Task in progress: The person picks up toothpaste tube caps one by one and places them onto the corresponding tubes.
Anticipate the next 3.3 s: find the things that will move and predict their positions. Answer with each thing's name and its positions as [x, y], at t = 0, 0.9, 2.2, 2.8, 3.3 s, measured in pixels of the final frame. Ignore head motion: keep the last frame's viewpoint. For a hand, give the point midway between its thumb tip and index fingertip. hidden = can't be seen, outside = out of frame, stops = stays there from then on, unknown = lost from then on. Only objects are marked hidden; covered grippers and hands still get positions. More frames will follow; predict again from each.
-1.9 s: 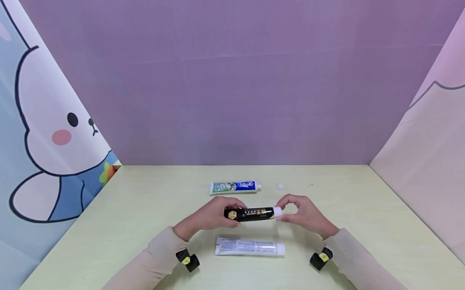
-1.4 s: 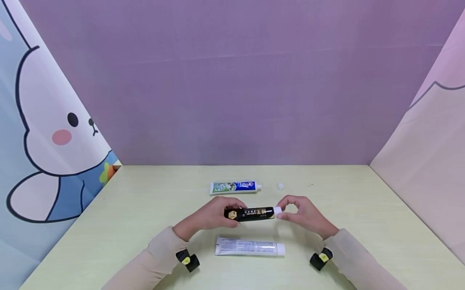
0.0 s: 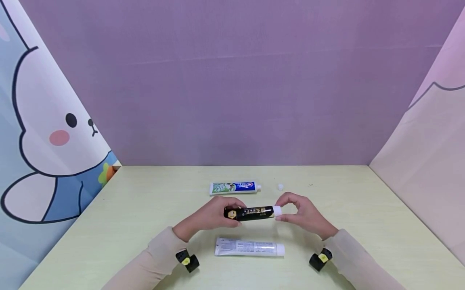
right hand: [275, 214] [275, 214] [283, 192] [284, 184] [286, 181]

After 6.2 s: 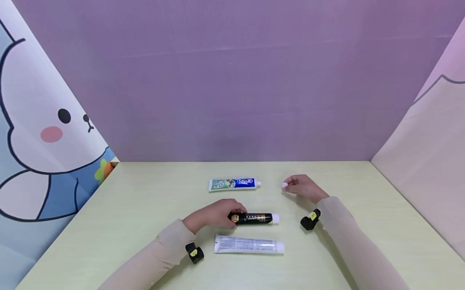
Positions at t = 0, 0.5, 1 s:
left hand: [239, 221] [238, 218] [237, 207]

